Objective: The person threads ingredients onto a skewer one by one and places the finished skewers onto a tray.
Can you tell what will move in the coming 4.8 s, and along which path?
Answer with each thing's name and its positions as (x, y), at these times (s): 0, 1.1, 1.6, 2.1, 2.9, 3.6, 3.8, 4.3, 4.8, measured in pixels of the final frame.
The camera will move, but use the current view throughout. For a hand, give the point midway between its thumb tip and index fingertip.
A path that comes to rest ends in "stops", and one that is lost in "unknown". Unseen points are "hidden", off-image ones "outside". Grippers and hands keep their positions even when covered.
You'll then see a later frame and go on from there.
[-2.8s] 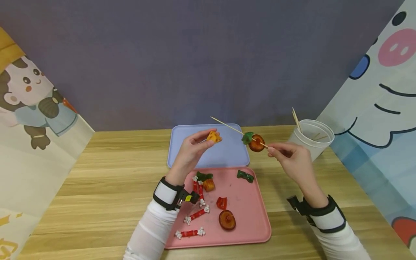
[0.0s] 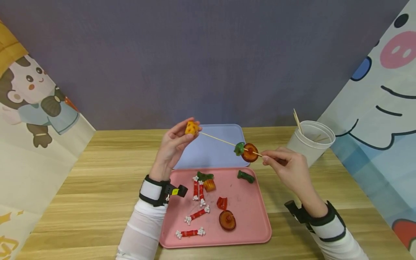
wooden skewer with mushroom and green leaf: (242, 148) (241, 148) (239, 149) (238, 150) (236, 152) (236, 152) (238, 152) (254, 151) (267, 151)
yellow spotted food cube: (192, 128) (195, 129) (201, 132) (207, 134) (219, 143) (224, 146) (226, 145) (243, 145) (257, 144)
left hand: (193, 127) (197, 128) (203, 130) (207, 134) (220, 143) (225, 146) (225, 146) (240, 161) (247, 173)
right hand: (265, 158) (264, 157) (262, 158) (261, 159) (258, 161) (259, 160) (261, 160) (276, 161) (289, 161)

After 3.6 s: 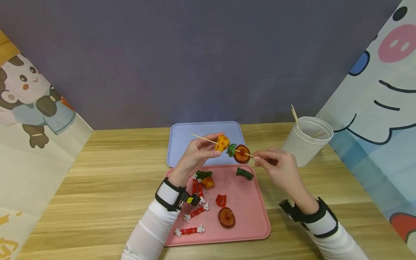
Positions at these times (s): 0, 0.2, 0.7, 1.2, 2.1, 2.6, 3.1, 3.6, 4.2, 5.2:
wooden skewer with mushroom and green leaf: (234, 150) (236, 150) (252, 149) (265, 148) (269, 149) (268, 149) (265, 147) (255, 143) (249, 139) (244, 144)
yellow spotted food cube: (222, 144) (224, 143) (241, 143) (255, 142) (259, 142) (259, 142) (256, 140) (245, 137) (238, 134) (233, 138)
green pepper piece: (244, 173) (244, 173) (244, 173) (246, 174) (247, 174) (246, 174) (240, 168) (224, 149) (206, 132) (198, 127)
left hand: (223, 144) (223, 144) (239, 158) (245, 170) (248, 171) (246, 173) (240, 170) (225, 152) (203, 134) (191, 130)
right hand: (257, 158) (259, 157) (274, 158) (287, 158) (291, 159) (291, 159) (287, 157) (278, 153) (271, 148) (267, 152)

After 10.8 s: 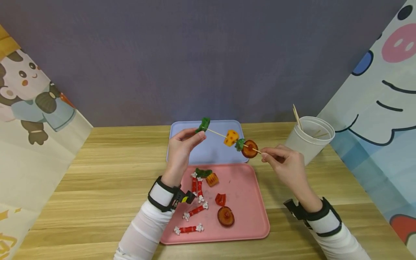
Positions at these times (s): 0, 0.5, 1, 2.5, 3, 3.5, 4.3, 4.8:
wooden skewer with mushroom and green leaf: (242, 144) (242, 145) (243, 145) (242, 144) (242, 146) (239, 146) (235, 152) (233, 148)
green pepper piece: (203, 125) (203, 126) (205, 126) (204, 125) (206, 127) (212, 130) (221, 137) (222, 133)
left hand: (202, 132) (204, 132) (204, 133) (203, 132) (205, 133) (210, 137) (219, 141) (211, 136)
right hand: (265, 154) (264, 154) (265, 153) (266, 153) (265, 154) (262, 156) (255, 167) (247, 164)

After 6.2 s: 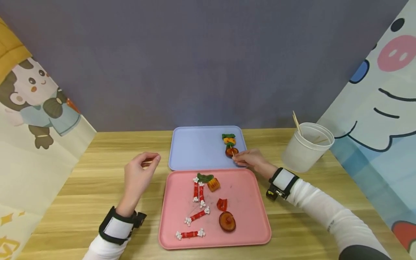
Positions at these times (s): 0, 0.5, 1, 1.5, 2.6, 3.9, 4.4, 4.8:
bare wooden skewer: hidden hidden hidden (322, 140) (320, 141) (348, 143) (349, 146) (326, 147)
left hand: (160, 157) (164, 157) (170, 151) (180, 144) (188, 140) (194, 138) (199, 138) (208, 139)
right hand: (236, 158) (236, 158) (269, 141) (343, 137) (330, 139) (389, 143) (401, 150) unknown

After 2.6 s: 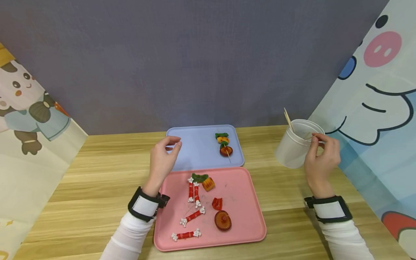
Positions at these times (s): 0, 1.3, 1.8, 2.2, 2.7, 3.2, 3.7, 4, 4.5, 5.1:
bare wooden skewer: (311, 137) (337, 138) (338, 142) (316, 143) (293, 144) (268, 148) (250, 147) (247, 151) (240, 140) (222, 142)
left hand: (181, 141) (187, 138) (192, 138) (201, 139) (213, 140) (226, 147) (236, 158) (235, 160) (234, 157) (232, 155)
right hand: (321, 135) (375, 138) (387, 145) unknown

